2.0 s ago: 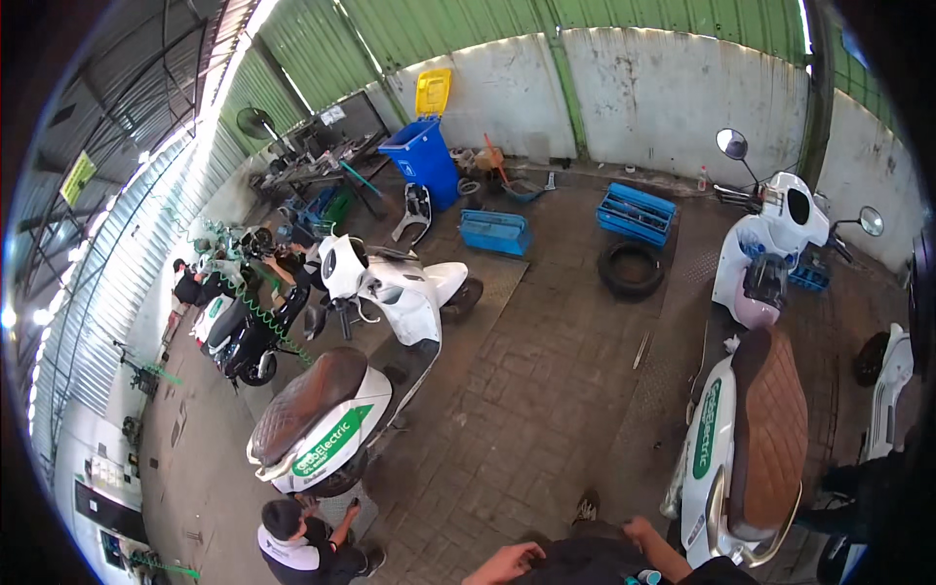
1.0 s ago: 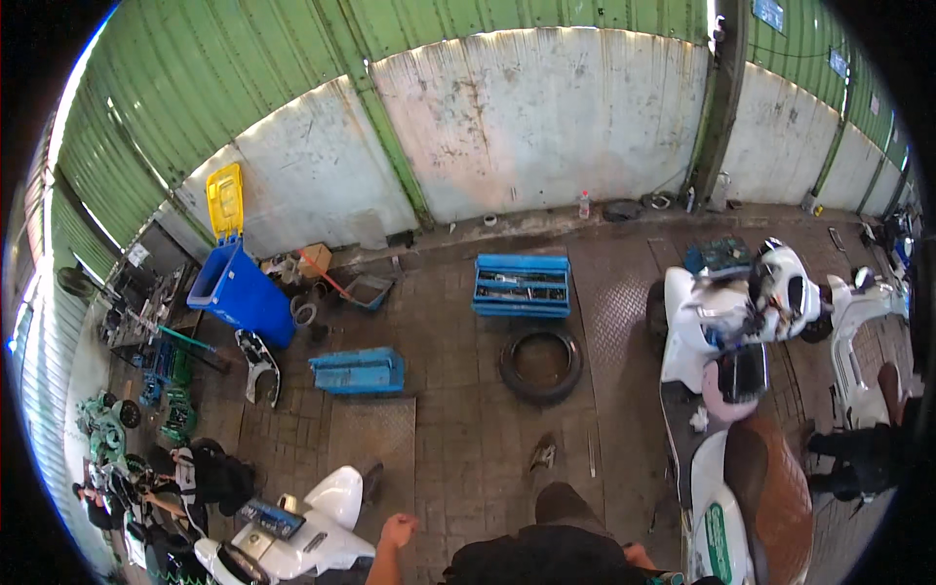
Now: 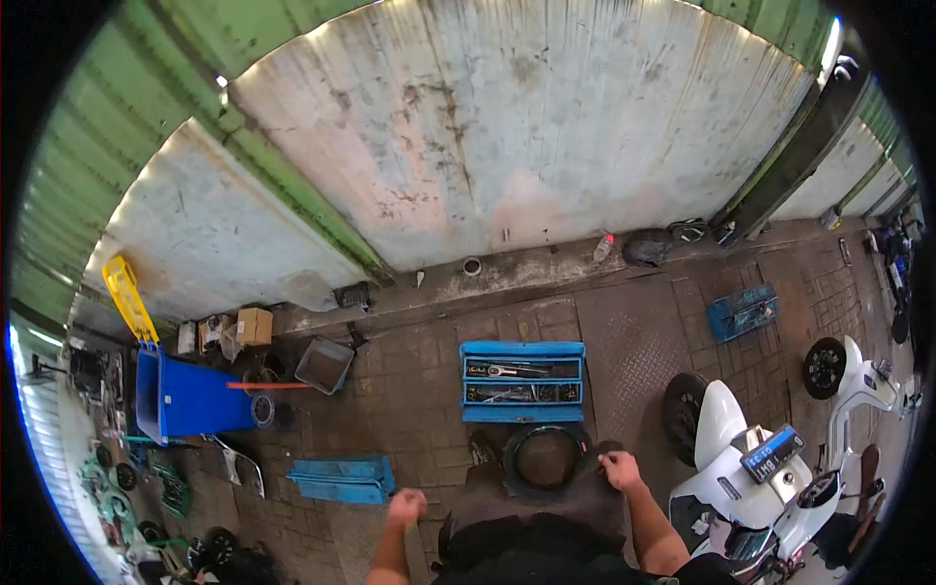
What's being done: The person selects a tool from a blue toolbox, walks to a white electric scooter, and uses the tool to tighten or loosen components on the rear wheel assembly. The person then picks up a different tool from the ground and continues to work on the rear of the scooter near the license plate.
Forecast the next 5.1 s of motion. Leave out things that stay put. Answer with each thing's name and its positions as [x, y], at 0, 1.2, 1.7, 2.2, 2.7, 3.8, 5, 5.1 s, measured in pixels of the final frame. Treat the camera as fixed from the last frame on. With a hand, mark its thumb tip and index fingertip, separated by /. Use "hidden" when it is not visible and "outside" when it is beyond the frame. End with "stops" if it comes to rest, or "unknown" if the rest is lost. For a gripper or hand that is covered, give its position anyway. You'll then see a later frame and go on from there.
blue cantilever toolbox with tools: [522, 382] [513, 384] [513, 365] [519, 375] [522, 379] [514, 375] stops
left hand: [420, 494]/[423, 497] [492, 459]/[465, 467] [487, 453]/[459, 461] [484, 459]/[459, 467] [482, 468]/[457, 474] stops
right hand: [602, 456]/[604, 464] [513, 363]/[523, 359] [519, 327]/[523, 321] [526, 421]/[528, 415] [508, 433]/[498, 426] [492, 408]/[493, 400] [499, 407]/[506, 407] [505, 407]/[512, 408]

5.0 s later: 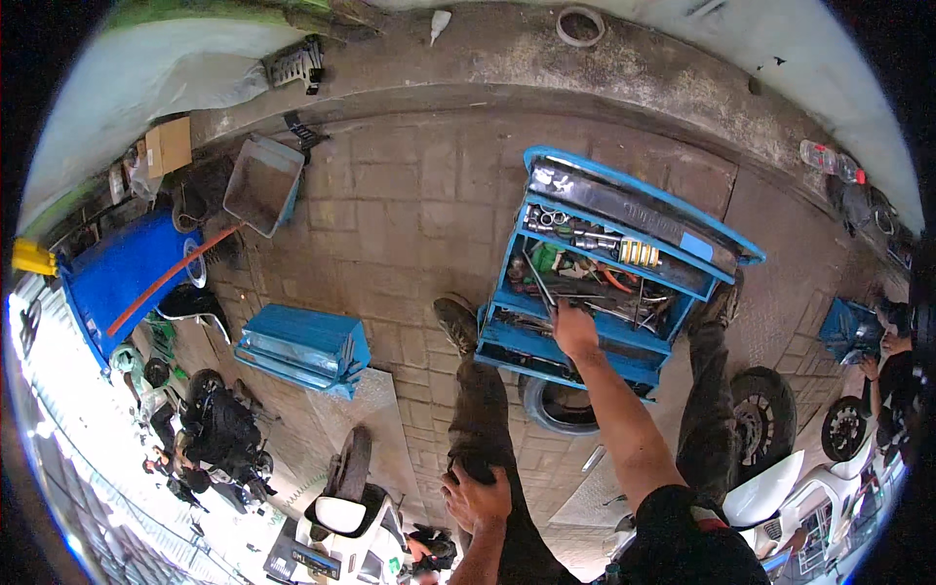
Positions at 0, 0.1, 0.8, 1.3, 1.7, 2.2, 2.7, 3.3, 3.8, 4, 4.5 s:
silver T-handle socket wrench: [544, 290] [553, 287] [529, 288] [561, 285] [567, 268] [567, 269] [566, 281] [661, 453] outside outside [466, 561]
left hand: [493, 471]/[454, 464] [493, 470]/[455, 463] [499, 473]/[461, 466] [508, 479]/[469, 472] [512, 476]/[472, 472] [508, 473]/[468, 469] [503, 470]/[465, 467] [437, 399]/[427, 385] [413, 457]/[425, 431] [483, 525]/[498, 505] [540, 578]/[547, 570]
right hand: [552, 309]/[562, 307] [560, 312]/[570, 311] [524, 307]/[520, 316] [572, 302]/[581, 302] [584, 286]/[595, 275] [583, 299]/[584, 298] [596, 281]/[601, 280] [660, 507]/[678, 476] outside outside [471, 564]/[470, 556]

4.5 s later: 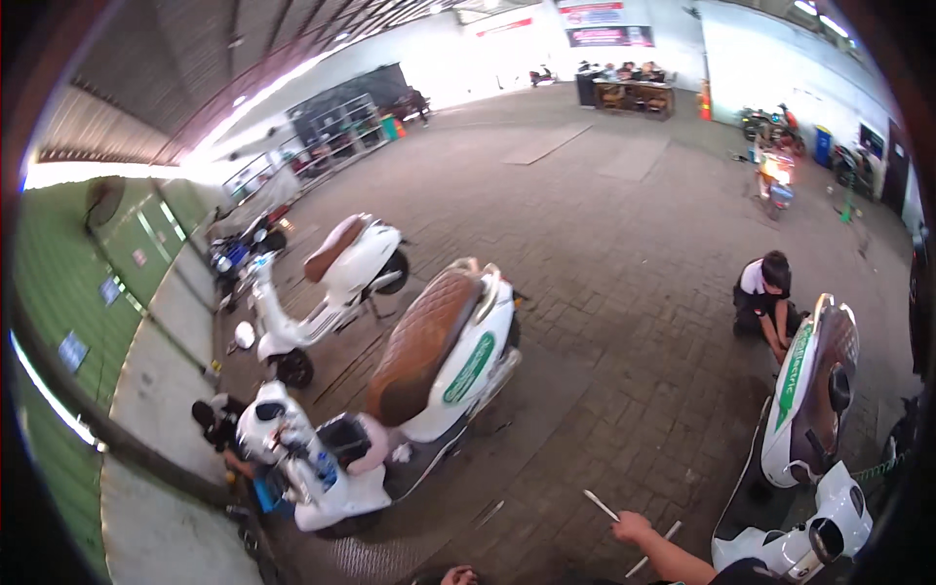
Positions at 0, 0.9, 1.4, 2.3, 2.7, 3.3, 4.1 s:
silver T-handle socket wrench: [623, 524] [629, 307] [619, 237] [476, 301] [500, 346] [506, 335] [501, 333]
left hand: [468, 577]/[467, 571] [592, 364]/[589, 375] [579, 297]/[580, 306] [502, 245]/[506, 249] [479, 307]/[472, 305] [467, 290]/[458, 304] [473, 290]/[466, 307]
right hand: [611, 529]/[616, 526] [666, 366]/[668, 370] [616, 244]/[618, 245] [475, 293]/[481, 292] [500, 337]/[505, 339] [505, 325]/[509, 328] [499, 323]/[503, 328]

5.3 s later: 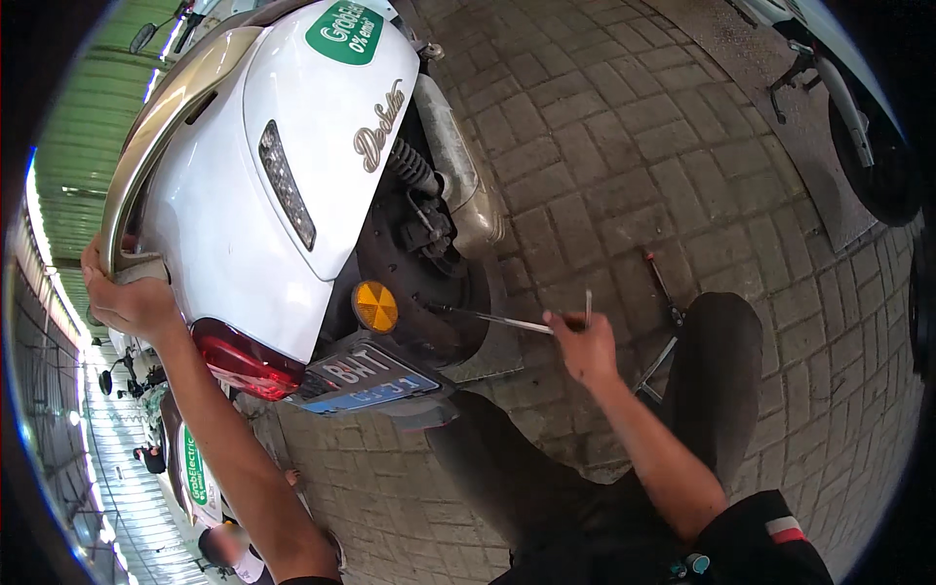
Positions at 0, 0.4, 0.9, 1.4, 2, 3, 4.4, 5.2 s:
silver T-handle socket wrench: [515, 322] [516, 293] [506, 280] [501, 274] [498, 275] [492, 265] [484, 314] [482, 268]
left hand: [90, 269]/[114, 228] [108, 254]/[104, 239] [89, 281]/[104, 256] [87, 280]/[100, 242] [79, 282]/[101, 247] [73, 297]/[97, 254] [70, 295]/[103, 256] [76, 289]/[105, 257]
right hand: [548, 315]/[560, 325] [550, 263]/[566, 278] [549, 240]/[559, 245] [540, 232]/[552, 232] [539, 234]/[550, 231] [516, 218]/[528, 224] [540, 321]/[538, 314] [526, 248]/[525, 232]

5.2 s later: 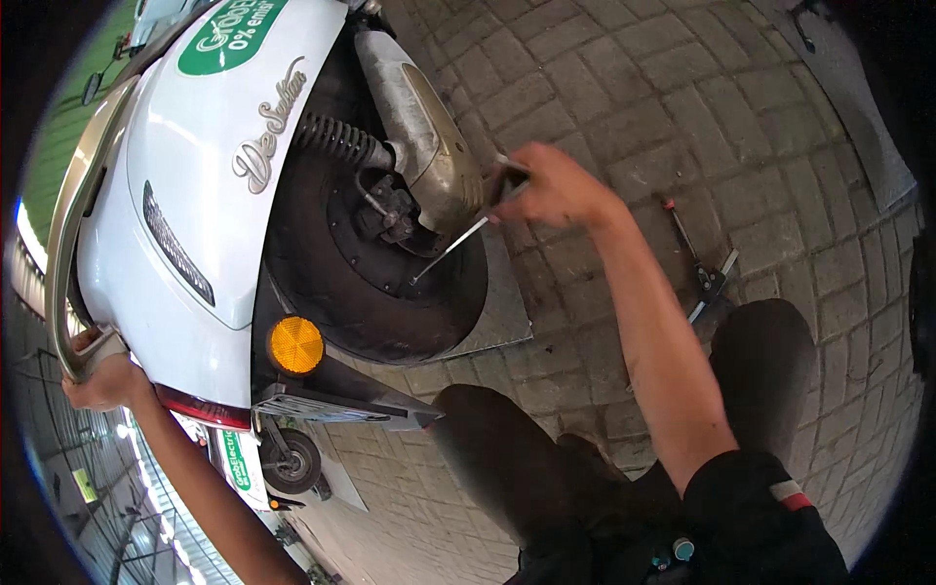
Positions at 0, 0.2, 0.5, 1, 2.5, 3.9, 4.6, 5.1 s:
silver T-handle socket wrench: [459, 241] [444, 226] [447, 225] [447, 221] [448, 237] [452, 230] stops
left hand: [68, 366]/[86, 324] [71, 367]/[87, 326] [69, 391]/[80, 346] [64, 392]/[76, 359] [77, 361]/[88, 324] [75, 367]/[96, 326] stops
right hand: [510, 212]/[509, 191] [485, 187]/[478, 168] [485, 191]/[480, 168] [485, 189]/[474, 171] [488, 200]/[492, 173] [494, 190]/[488, 166] stops

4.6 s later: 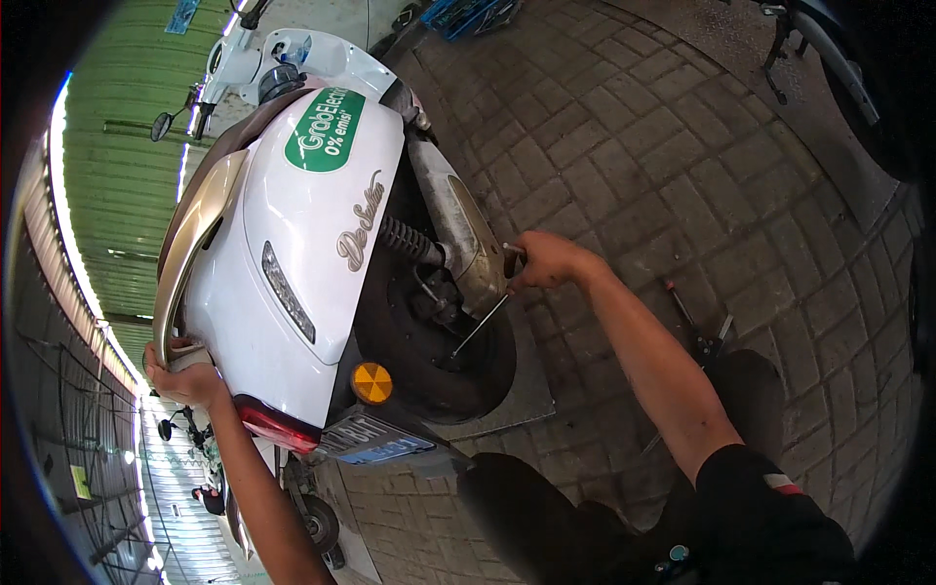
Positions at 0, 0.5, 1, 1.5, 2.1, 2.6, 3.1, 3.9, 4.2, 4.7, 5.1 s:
silver T-handle socket wrench: [486, 319] [485, 319] [489, 322] [510, 341] [511, 367] [508, 367] [502, 351] [495, 316] [494, 308] [493, 304] [499, 298]
left hand: [146, 367]/[175, 344] [146, 365]/[177, 346] [146, 366]/[177, 346] [144, 366]/[174, 345] [144, 364]/[170, 343] [144, 365]/[167, 342] [138, 371]/[153, 353] [124, 387]/[143, 367] [120, 393]/[136, 372] [112, 398]/[129, 372] [107, 392]/[127, 365]
right hand: [517, 288]/[513, 268] [517, 291]/[514, 271] [522, 294]/[520, 273] [548, 320]/[555, 322] [564, 357]/[559, 364] [562, 350]/[564, 362] [556, 309]/[562, 321] [520, 268]/[524, 269] [520, 270]/[513, 259] [517, 278]/[501, 260] [520, 272]/[502, 253]

